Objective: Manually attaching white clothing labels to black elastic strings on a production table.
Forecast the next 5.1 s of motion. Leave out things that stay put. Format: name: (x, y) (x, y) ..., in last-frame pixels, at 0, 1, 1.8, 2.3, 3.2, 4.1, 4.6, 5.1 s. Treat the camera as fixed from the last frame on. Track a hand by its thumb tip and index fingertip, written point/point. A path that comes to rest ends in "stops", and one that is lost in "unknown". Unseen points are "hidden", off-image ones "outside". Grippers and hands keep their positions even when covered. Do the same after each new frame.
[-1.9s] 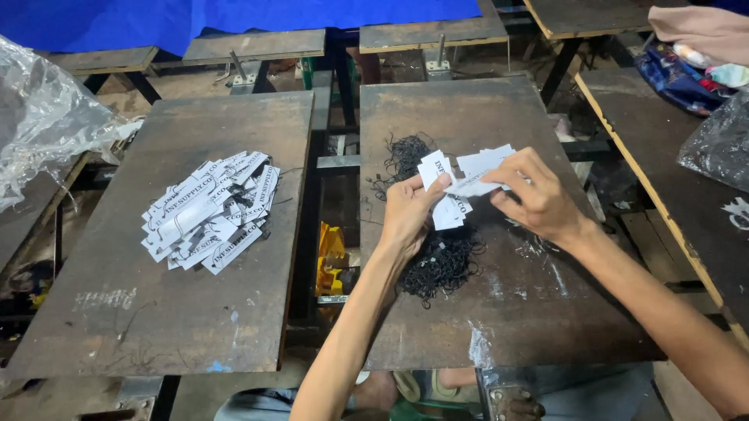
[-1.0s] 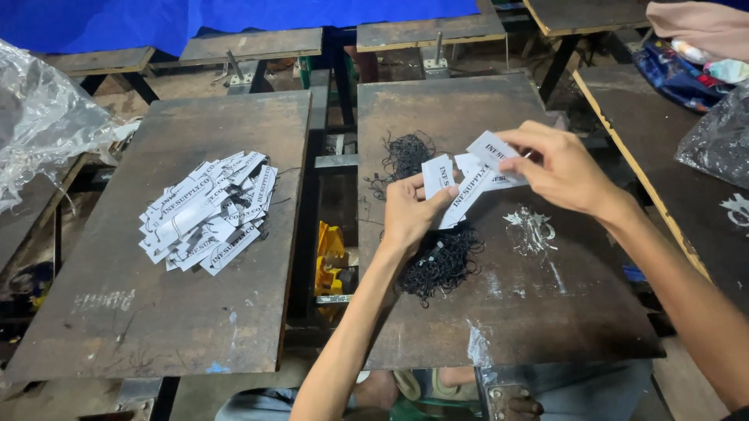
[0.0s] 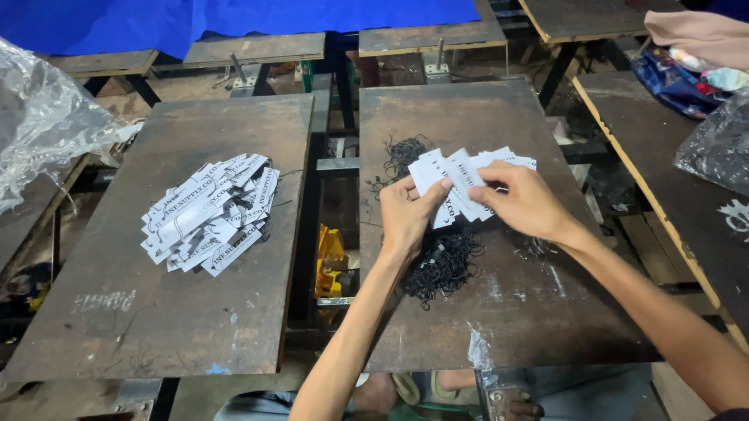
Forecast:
stack of white clothing labels: (459, 185) (465, 179) (474, 173) (468, 175) (464, 178) (456, 179) (454, 181) (469, 175)
right hand: (458, 189)/(470, 198) (476, 166)/(476, 154) (484, 153)/(479, 145) (466, 169)/(463, 159) (464, 177)/(461, 164) (461, 179)/(460, 164) (461, 181)/(457, 166) (478, 166)/(477, 155)

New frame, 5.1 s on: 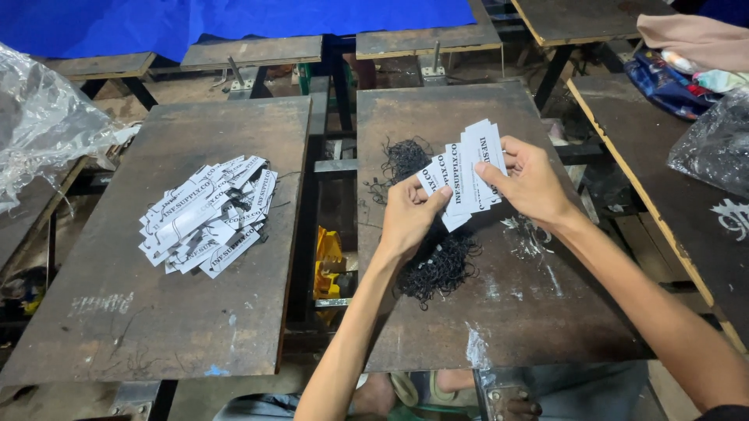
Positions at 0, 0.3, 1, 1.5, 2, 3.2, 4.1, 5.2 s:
stack of white clothing labels: (466, 175) (468, 177) (469, 176) (471, 174) (474, 173) (480, 171) (470, 188) (486, 174)
left hand: (458, 184)/(452, 177) (460, 192)/(447, 180) (450, 184)/(450, 177) (456, 191)/(450, 174) (457, 193)/(454, 177) (440, 183)/(424, 165) (465, 192)/(449, 166) (439, 179)/(434, 174)
right hand: (474, 166)/(474, 156) (476, 168)/(475, 156) (473, 171)/(474, 159) (477, 172)/(477, 159) (472, 173)/(472, 155) (478, 170)/(481, 155) (477, 200)/(475, 176) (505, 194)/(498, 185)

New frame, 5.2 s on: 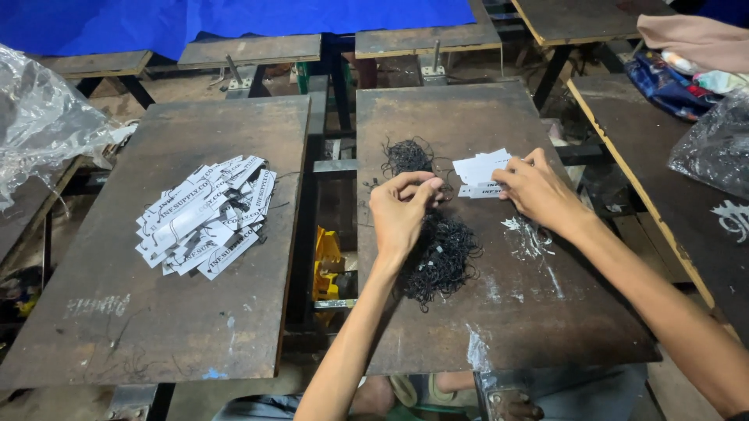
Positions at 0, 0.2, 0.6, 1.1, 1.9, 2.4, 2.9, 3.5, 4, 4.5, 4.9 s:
stack of white clothing labels: (487, 174) (487, 174) (489, 175) (506, 174) stops
black elastic string: hidden hidden hidden hidden (369, 199) (384, 189) (427, 143) (402, 145) (423, 188) (431, 206) (429, 210)
left hand: (440, 180)/(435, 175) (434, 175)/(429, 173) (414, 192)/(416, 192) (383, 209)/(388, 211) (338, 213)/(341, 214) (384, 187)/(375, 179) (431, 139)/(399, 109) (396, 123)/(366, 82) (426, 188)/(417, 174) (428, 201)/(427, 197) (425, 205)/(426, 196)
right hand: (506, 194)/(499, 186) (504, 193)/(501, 181) (502, 192)/(499, 176) (422, 225)/(419, 227) (371, 228)/(383, 227) (389, 192)/(391, 196) (433, 144)/(430, 144) (448, 236)/(444, 229) (493, 200)/(494, 186) (505, 196)/(503, 190) (504, 187)/(503, 185)

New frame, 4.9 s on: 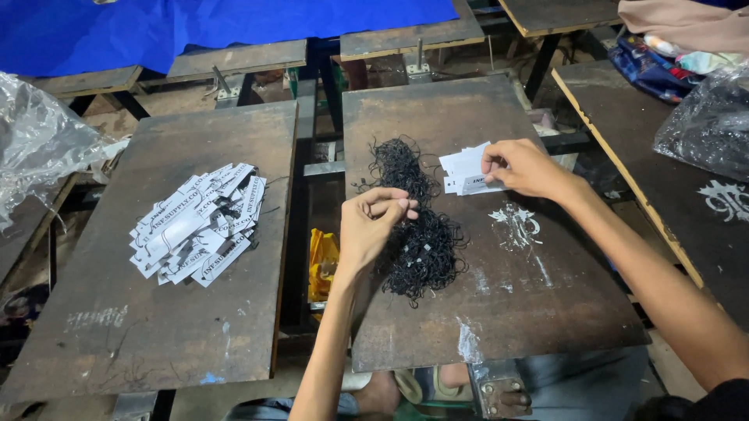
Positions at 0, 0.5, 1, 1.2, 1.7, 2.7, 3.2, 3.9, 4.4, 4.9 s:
single white clothing label: (480, 184) (463, 188) (433, 204) (433, 205) (433, 206) (443, 196) (433, 207) (426, 204) (416, 202) (422, 200)
black elastic string: (412, 206) (408, 206) (403, 205) (404, 206) (403, 206) (405, 207) (404, 206) (402, 206) (396, 199) (401, 148)
left hand: (407, 201)/(408, 193) (404, 200)/(406, 199) (403, 199)/(411, 202) (401, 198)/(411, 203) (401, 199)/(412, 208) (404, 207)/(405, 202) (405, 205)/(413, 201) (400, 204)/(403, 202) (393, 202)/(398, 200) (391, 200)/(398, 201)
right hand: (489, 179)/(488, 178) (465, 184)/(462, 180) (425, 198)/(425, 192) (425, 199)/(424, 193) (427, 198)/(424, 195) (440, 187)/(437, 180) (429, 200)/(427, 194) (427, 201)/(419, 193) (401, 190)/(400, 194) (411, 97)/(412, 105)

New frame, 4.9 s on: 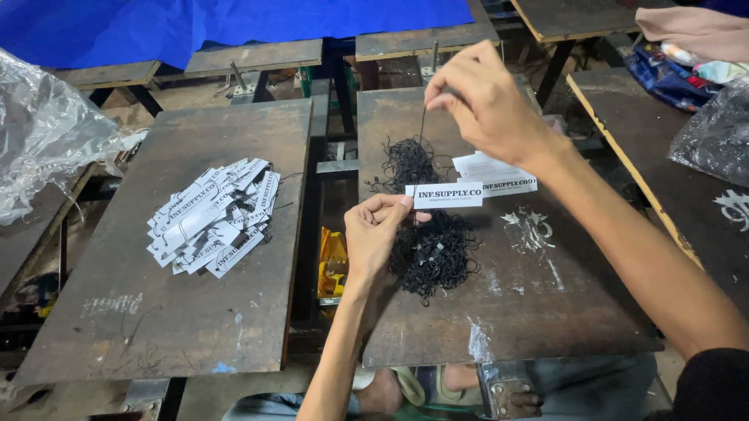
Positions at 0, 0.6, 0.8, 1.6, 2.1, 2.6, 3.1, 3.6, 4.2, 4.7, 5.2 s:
single white clothing label: (445, 195) (448, 199) (449, 199) (402, 151) (424, 191) (412, 177) (411, 186) (380, 200) (190, 187) (199, 260) (202, 275)
black elastic string: (420, 146) (426, 127) (428, 127) (382, 165) (403, 180) (395, 180) (394, 193) (371, 200) (177, 205) hidden hidden
left hand: (409, 197)/(415, 199) (411, 206)/(414, 209) (412, 206)/(415, 212) (374, 164)/(379, 167) (393, 191)/(399, 192) (379, 184)/(385, 185) (376, 190)/(382, 190) (345, 206)/(353, 204) (169, 201)/(172, 202) (168, 202)/(165, 201) (322, 209)/(327, 209)
right hand: (433, 96)/(433, 104) (448, 51)/(449, 64) (451, 49)/(452, 59) (446, 236)/(446, 238) (441, 127)/(444, 133) (445, 157)/(443, 159) (433, 188)/(433, 187) (425, 183)/(423, 180) (482, 162)/(478, 155) (494, 184)/(492, 182) (440, 244)/(439, 245)

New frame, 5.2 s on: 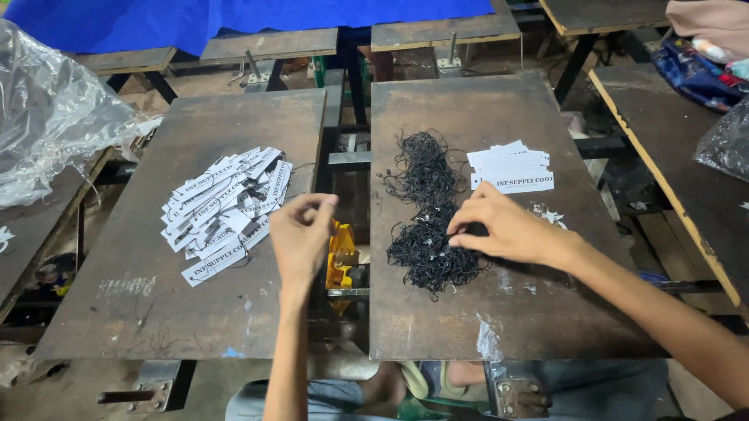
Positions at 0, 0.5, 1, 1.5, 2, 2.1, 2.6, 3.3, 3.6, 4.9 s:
black elastic string: (448, 241) (454, 219) (469, 201) (460, 202) (431, 212) (428, 215) (425, 209) (443, 168) (429, 138) (407, 187)
left hand: (334, 201)/(338, 202) (411, 215)/(413, 215) (458, 244)/(458, 233) (443, 219)/(447, 212) (423, 202)/(429, 195) (421, 203)/(429, 196) (407, 191)/(414, 186) (441, 157)/(434, 129) (435, 141)/(433, 117) (405, 182)/(408, 174)
right hand: (451, 241)/(450, 242) (464, 215)/(463, 214) (477, 165)/(473, 162) (478, 179)/(473, 176) (446, 221)/(437, 213) (437, 223)/(435, 218) (452, 225)/(453, 229) (496, 202)/(494, 197) (497, 192)/(496, 174) (505, 178)/(506, 178)

